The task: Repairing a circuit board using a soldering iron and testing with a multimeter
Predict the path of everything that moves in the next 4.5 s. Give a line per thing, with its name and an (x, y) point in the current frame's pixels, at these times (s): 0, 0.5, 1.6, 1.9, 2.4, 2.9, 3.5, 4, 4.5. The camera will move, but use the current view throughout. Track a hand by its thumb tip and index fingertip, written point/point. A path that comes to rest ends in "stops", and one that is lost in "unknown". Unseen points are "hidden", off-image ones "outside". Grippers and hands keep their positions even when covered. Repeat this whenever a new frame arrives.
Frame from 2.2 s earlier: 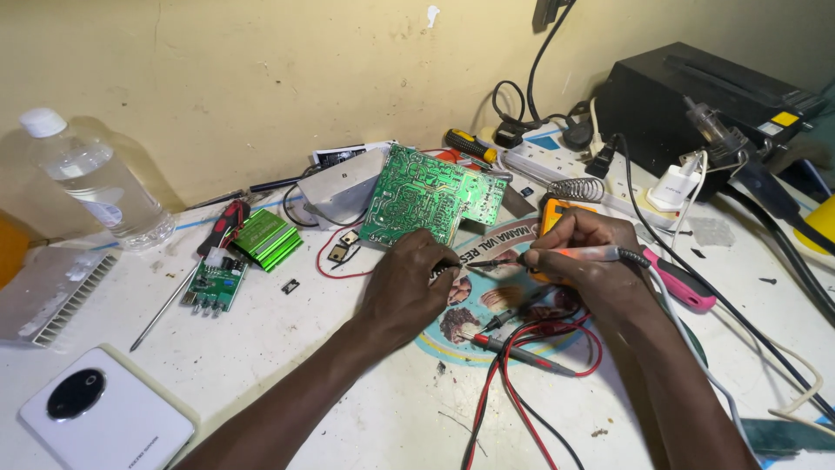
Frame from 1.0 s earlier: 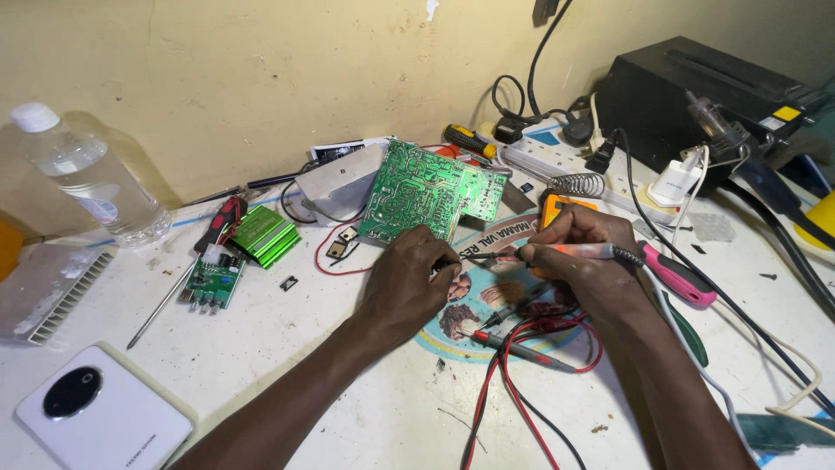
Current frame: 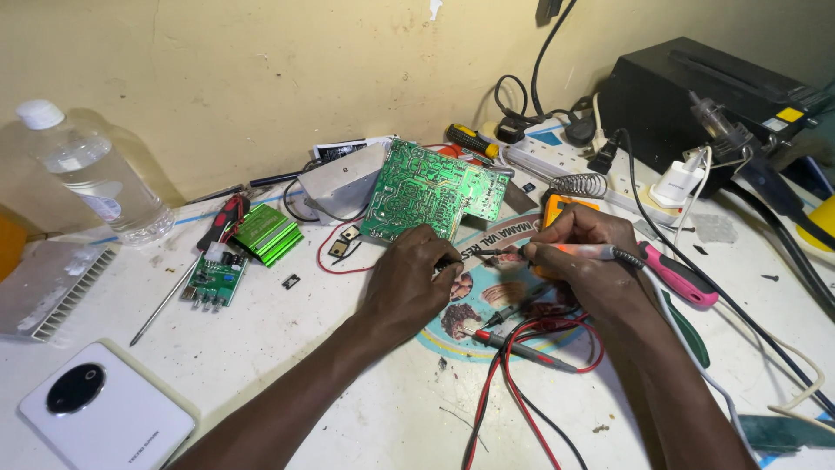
soldering iron with grey and orange handle: (556, 252) (562, 247) (582, 240) (567, 250) (569, 242) (575, 249) (563, 254) stops
left hand: (451, 270)/(453, 266) (452, 261)/(447, 264) (453, 255)/(449, 254) (444, 262)/(452, 253) (427, 263)/(446, 240) (451, 269)/(462, 262) stops
right hand: (530, 251)/(537, 242) (532, 244)/(539, 234) (551, 239)/(562, 228) (537, 247)/(547, 239) (541, 238)/(552, 229) (544, 247)/(551, 242) (535, 257)/(541, 251) stops

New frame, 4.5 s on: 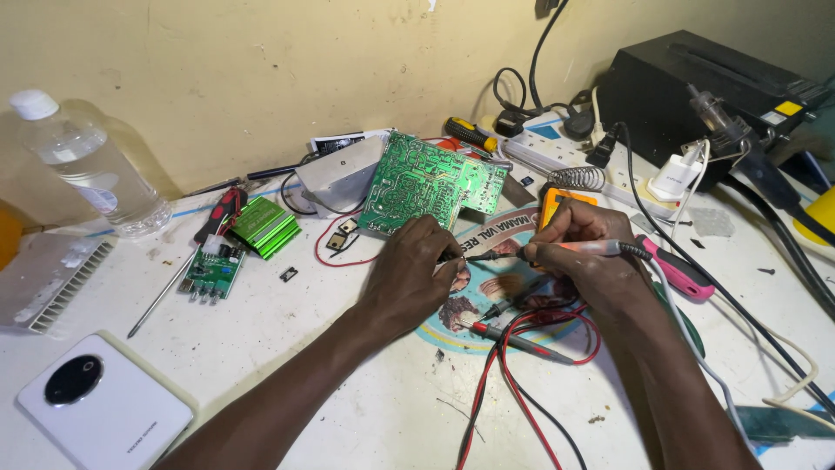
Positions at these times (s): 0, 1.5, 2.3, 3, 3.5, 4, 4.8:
soldering iron with grey and orange handle: (557, 249) (574, 234) (512, 251) (475, 241) (417, 220) (428, 219) (446, 227)
left hand: (453, 265)/(455, 259) (445, 252)/(439, 253) (487, 223)/(500, 243) (476, 216)/(483, 206) (412, 187)/(431, 193) (421, 206)/(435, 220) (435, 216)/(459, 237)
right hand: (528, 252)/(535, 244) (546, 227)/(554, 222) (504, 248)/(505, 212) (469, 262)/(492, 210) (418, 305)/(423, 238) (415, 379)/(394, 347) (574, 179)/(582, 188)

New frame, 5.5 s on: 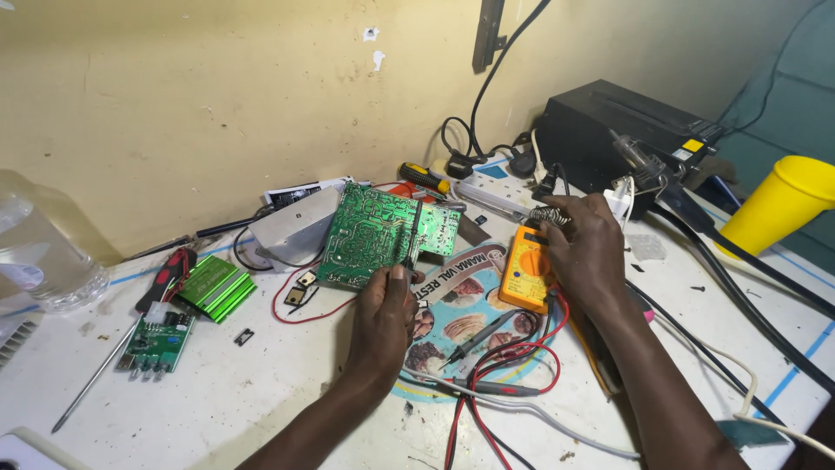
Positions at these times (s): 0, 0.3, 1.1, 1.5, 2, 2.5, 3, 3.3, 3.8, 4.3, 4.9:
soldering iron with grey and orange handle: (407, 272) (408, 272) (405, 270) (407, 271) (426, 282) (435, 290) (431, 308) (431, 308) (432, 308) (426, 311) (424, 304)
small grey metal blade: hidden hidden hidden hidden hidden (587, 206) (506, 239) (475, 260) (495, 233) (478, 250) (475, 230)
left hand: (395, 267)/(421, 280) (398, 266)/(422, 282) (396, 267)/(417, 285) (408, 265)/(416, 285) (423, 281)/(443, 301) (436, 290)/(443, 317) (451, 301)/(436, 317) (449, 303)/(433, 316) (450, 303)/(431, 312) (444, 299)/(431, 316) (446, 295)/(434, 301)
right hand: (544, 226)/(546, 197) (569, 232)/(568, 192) (609, 248)/(603, 234) (599, 251)/(602, 245) (588, 259)/(587, 259) (597, 214)/(601, 208) (512, 243)/(516, 225) (477, 264)/(480, 247) (499, 237)/(503, 231) (483, 256)/(480, 243) (487, 230)/(481, 215)

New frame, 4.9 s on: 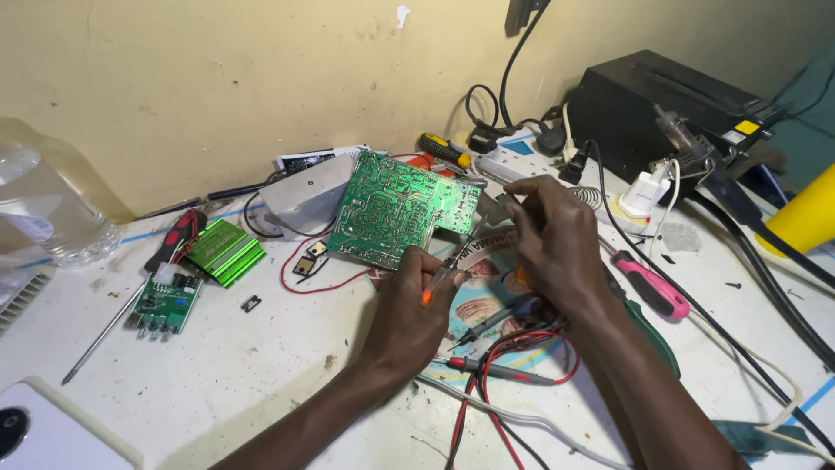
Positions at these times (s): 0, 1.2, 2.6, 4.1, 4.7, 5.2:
soldering iron with grey and orange handle: (437, 282) (437, 272) (446, 260) (442, 266) stops
small grey metal blade: (497, 208) (473, 214) (512, 205) (520, 205) (469, 228) (479, 211)
left hand: (461, 274)/(448, 280) (435, 258)/(436, 299) (449, 251)/(443, 292) (440, 257)/(452, 288) (435, 259)/(454, 296) (440, 259)/(457, 296)
right hand: (510, 208)/(505, 191) (482, 218)/(478, 202) (519, 206)/(517, 190) (523, 203)/(527, 189) (476, 233)/(476, 216) (485, 221)/(487, 209)

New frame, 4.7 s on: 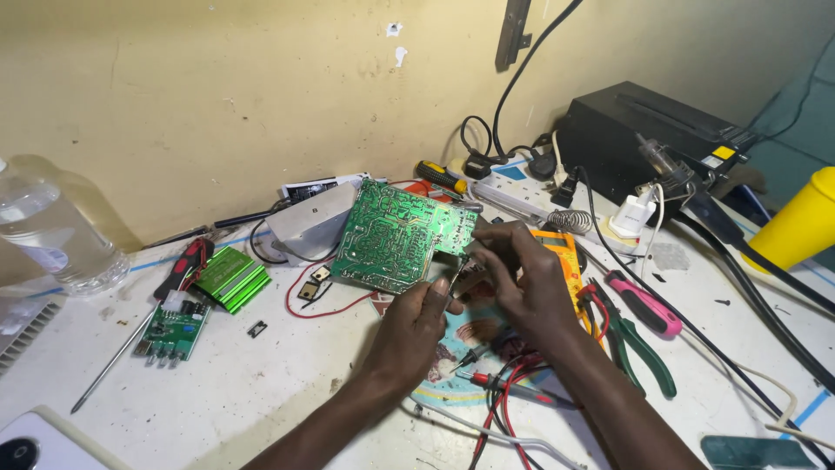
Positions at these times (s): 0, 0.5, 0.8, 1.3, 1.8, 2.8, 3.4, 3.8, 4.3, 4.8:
soldering iron with grey and orange handle: (444, 290) (448, 291) (448, 290) (439, 304) (438, 306) (441, 307) (447, 292) (438, 284) (422, 282) (441, 283)
small grey metal blade: (471, 249) (480, 233) (516, 229) (480, 240) (480, 252) (490, 235) (485, 231) (489, 277) (492, 328) (492, 328)
left hand: (439, 279)/(457, 314) (444, 279)/(460, 314) (446, 285)/(446, 325) (463, 305)/(436, 301) (457, 292)/(445, 305) (466, 305)/(439, 306) (451, 288)/(456, 311) (426, 277)/(449, 301) (404, 268)/(440, 290) (441, 279)/(450, 309)
right hand: (477, 253)/(476, 237) (485, 242)/(487, 231) (522, 228)/(521, 215) (485, 249)/(484, 236) (479, 262)/(479, 241) (501, 237)/(503, 221) (498, 245)/(494, 222) (486, 252)/(484, 245) (501, 267)/(506, 248) (529, 238)/(513, 226)

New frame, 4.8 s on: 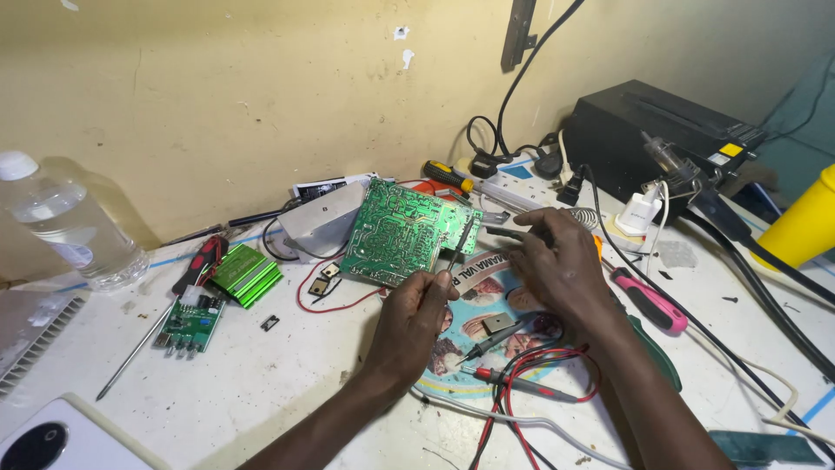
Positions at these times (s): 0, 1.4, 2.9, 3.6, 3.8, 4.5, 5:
soldering iron with grey and orange handle: (445, 278) (455, 291) (449, 292) (443, 294) (442, 294) (444, 295) (427, 283)
flat teal-grey abrasive strip: (502, 240) (461, 240) (465, 239) (499, 202) (455, 244) (515, 216) (510, 257)
left hand: (444, 275)/(453, 304) (461, 289)/(462, 319) (453, 283)/(467, 305) (463, 289)/(455, 313) (461, 286)/(458, 310) (464, 289)/(447, 317) (442, 275)/(446, 306)
right hand: (531, 235)/(515, 224) (518, 291)/(477, 238) (485, 249)/(469, 224) (529, 238)/(509, 194) (509, 273)/(464, 221) (515, 241)/(523, 179) (528, 236)/(514, 227)

